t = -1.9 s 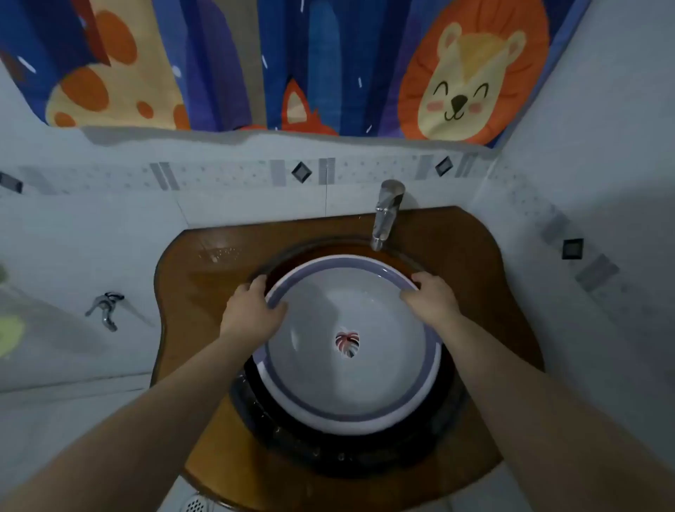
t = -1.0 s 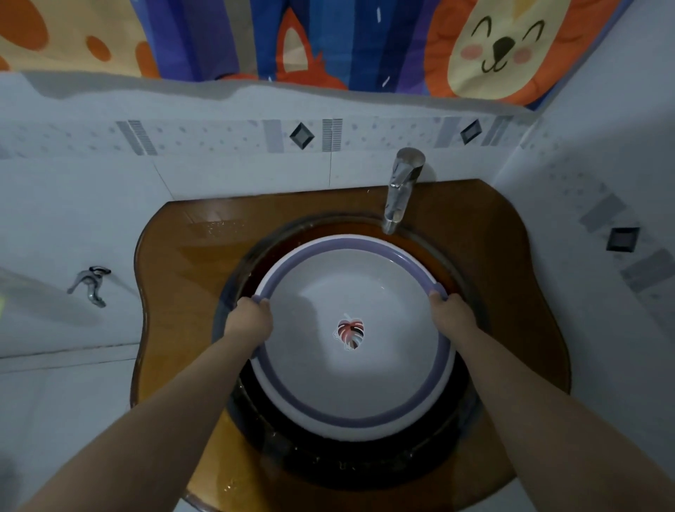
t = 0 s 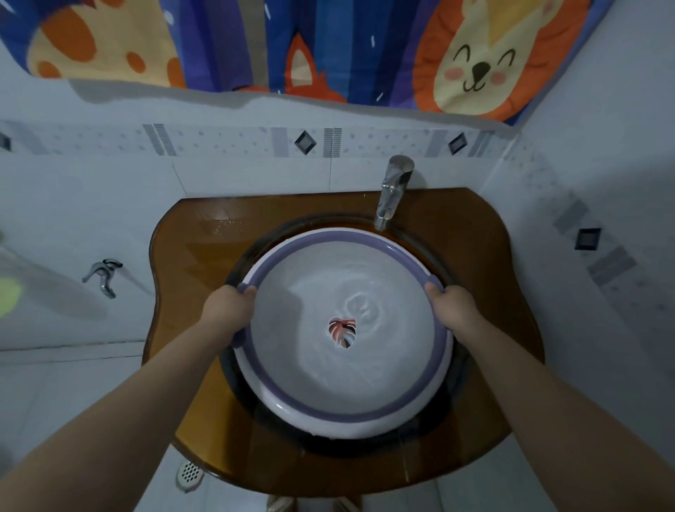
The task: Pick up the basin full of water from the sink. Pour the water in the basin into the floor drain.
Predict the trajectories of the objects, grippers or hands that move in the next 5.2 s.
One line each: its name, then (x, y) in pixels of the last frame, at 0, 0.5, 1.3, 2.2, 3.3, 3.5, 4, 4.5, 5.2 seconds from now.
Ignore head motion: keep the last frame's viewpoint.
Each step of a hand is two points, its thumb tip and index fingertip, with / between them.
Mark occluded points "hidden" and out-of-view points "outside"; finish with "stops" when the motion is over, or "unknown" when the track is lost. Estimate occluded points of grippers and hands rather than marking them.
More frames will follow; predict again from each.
white plastic basin with purple rim and leaf print: (343, 333) (339, 341) (201, 388) outside outside outside (105, 497) (133, 468) (134, 462)
left hand: (247, 286)/(246, 315) (229, 291)/(231, 314) (2, 390)/(16, 416) outside outside outside outside outside (76, 511)/outside
right hand: (429, 281)/(436, 298) (426, 275)/(430, 295) (289, 255)/(303, 283) outside (7, 453)/(35, 451) (49, 448)/(71, 444) (106, 429)/(122, 429) (137, 408)/(154, 407) (144, 402)/(159, 403)

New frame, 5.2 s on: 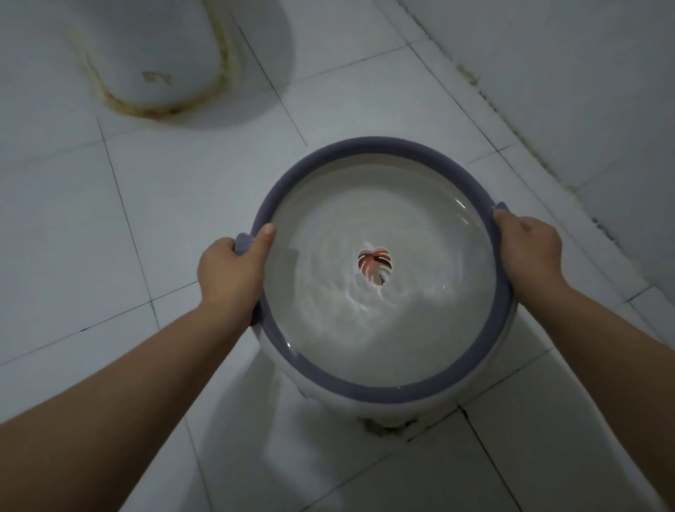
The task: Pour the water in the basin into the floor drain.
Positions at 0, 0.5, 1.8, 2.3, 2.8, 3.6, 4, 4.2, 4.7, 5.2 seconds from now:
white plastic basin with purple rim and leaf print: (380, 271) (384, 270) (395, 275) (393, 274) (393, 273) (388, 272) (388, 273) (390, 271) (389, 268) (390, 264)
left hand: (263, 221)/(256, 250) (271, 217)/(262, 252) (285, 218)/(271, 250) (280, 222)/(269, 254) (280, 222)/(267, 254) (277, 223)/(264, 256) (279, 223)/(265, 256) (280, 222)/(269, 253) (282, 221)/(268, 252) (280, 218)/(267, 247)
right hand: (497, 204)/(499, 240) (506, 208)/(514, 247) (521, 217)/(521, 256) (522, 218)/(522, 256) (522, 215)/(520, 255) (520, 218)/(522, 256) (521, 217)/(522, 257) (524, 216)/(527, 256) (523, 215)/(526, 255) (525, 212)/(523, 250)

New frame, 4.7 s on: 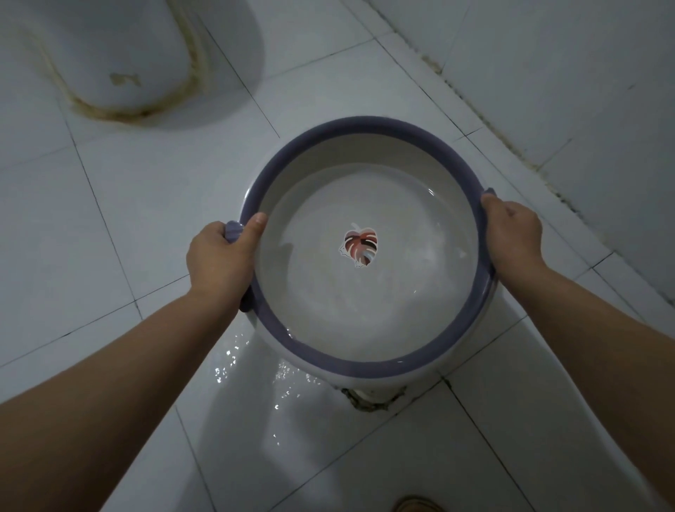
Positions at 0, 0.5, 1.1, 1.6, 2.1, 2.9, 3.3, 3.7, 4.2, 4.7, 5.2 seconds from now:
white plastic basin with purple rim and leaf print: (365, 248) (365, 244) (369, 239) (368, 237) (366, 232) stops
left hand: (258, 208)/(246, 240) (255, 205)/(245, 235) (256, 202)/(246, 233) (255, 200)/(244, 229) (251, 198)/(240, 227) (252, 199)/(240, 227) (249, 199)/(238, 229) stops
right hand: (486, 190)/(491, 226) (488, 186)/(488, 222) (493, 183)/(496, 220) (494, 182)/(490, 217) (493, 178)/(487, 212) (494, 179)/(488, 212) (494, 182)/(488, 214) (492, 183)/(488, 216) (496, 185)/(494, 220) stops

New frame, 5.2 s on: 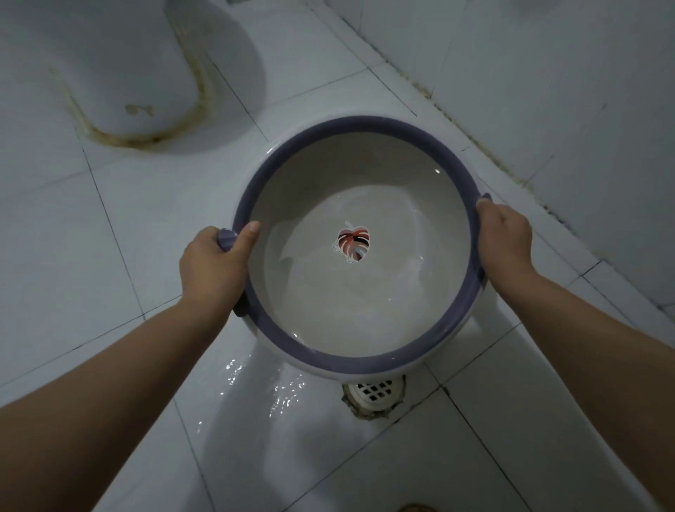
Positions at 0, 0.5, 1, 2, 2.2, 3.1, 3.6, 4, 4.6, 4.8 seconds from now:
left hand: (250, 219)/(239, 244) (252, 218)/(236, 244) (252, 222)/(237, 246) (254, 227)/(238, 254) (253, 228)/(238, 253) (253, 233)/(231, 262) (254, 239)/(233, 261) (255, 241)/(233, 265) (250, 242)/(226, 269) (251, 244)/(226, 270)
right hand: (482, 196)/(481, 229) (485, 199)/(481, 231) (486, 202)/(484, 234) (488, 206)/(485, 239) (486, 206)/(481, 238) (487, 208)/(485, 240) (489, 212)/(486, 242) stops

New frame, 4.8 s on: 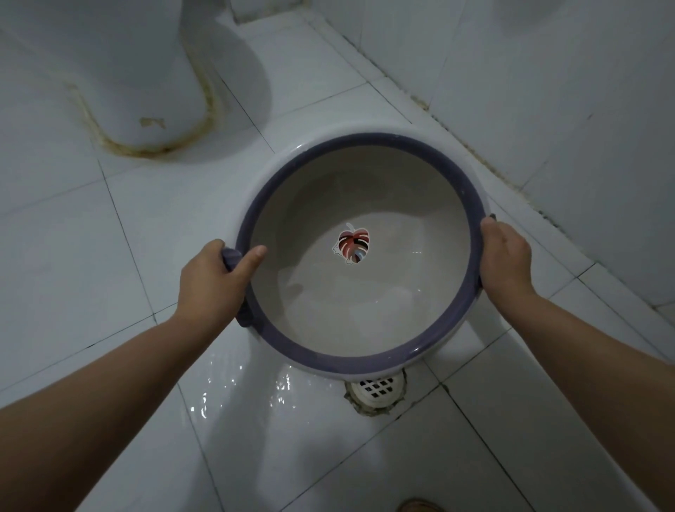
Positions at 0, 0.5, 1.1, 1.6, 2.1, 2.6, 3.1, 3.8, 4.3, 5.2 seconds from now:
white plastic basin with purple rim and leaf print: (361, 250) (364, 250) (367, 251) (367, 251) (367, 256) (370, 256) (371, 258) (370, 260) (373, 256) (382, 257)
left hand: (259, 244)/(236, 268) (263, 245)/(240, 269) (267, 249)/(242, 272) (267, 251)/(234, 276) (271, 264)/(234, 284) (274, 269)/(241, 283) (272, 273)/(234, 291) (269, 276)/(230, 282) (270, 271)/(231, 279) (275, 275)/(233, 277)
right hand: (485, 218)/(477, 244) (489, 220)/(482, 246) (491, 225)/(484, 247) (493, 225)/(487, 249) (499, 229)/(490, 250) (506, 233)/(499, 253) (510, 239)/(503, 261) (512, 249)/(509, 268) (518, 247)/(518, 267) (534, 253)/(529, 271)

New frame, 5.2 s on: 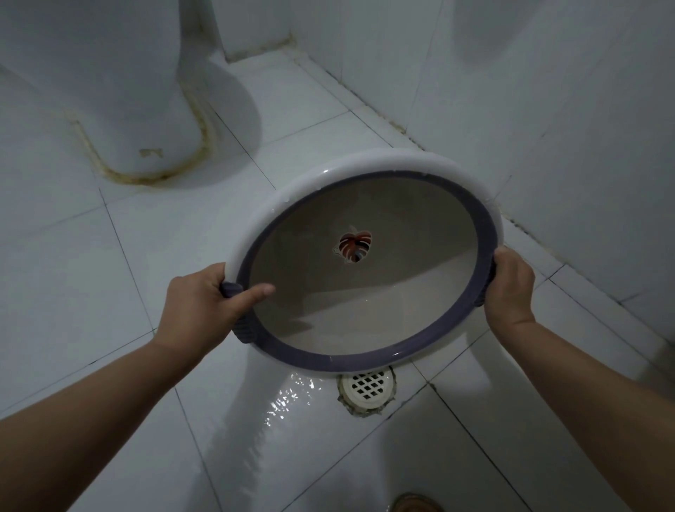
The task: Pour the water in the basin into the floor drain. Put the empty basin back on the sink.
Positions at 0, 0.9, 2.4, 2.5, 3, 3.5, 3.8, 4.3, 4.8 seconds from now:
white plastic basin with purple rim and leaf print: (364, 262) (369, 270) (376, 273) (378, 272) (381, 273) (355, 271) (328, 292) (303, 257) (238, 58)
left hand: (268, 281)/(231, 286) (267, 304)/(240, 300) (266, 316)/(239, 307) (268, 319)/(240, 309) (271, 318)/(243, 303) (252, 267)/(212, 284) (221, 254)/(201, 281) (193, 207)/(180, 227) outside
right hand: (497, 253)/(494, 269) (511, 270)/(507, 287) (523, 276)/(518, 296) (527, 274)/(518, 293) (530, 277)/(521, 296) (491, 239)/(482, 266) (442, 222)/(432, 251) (412, 182)/(408, 208) outside

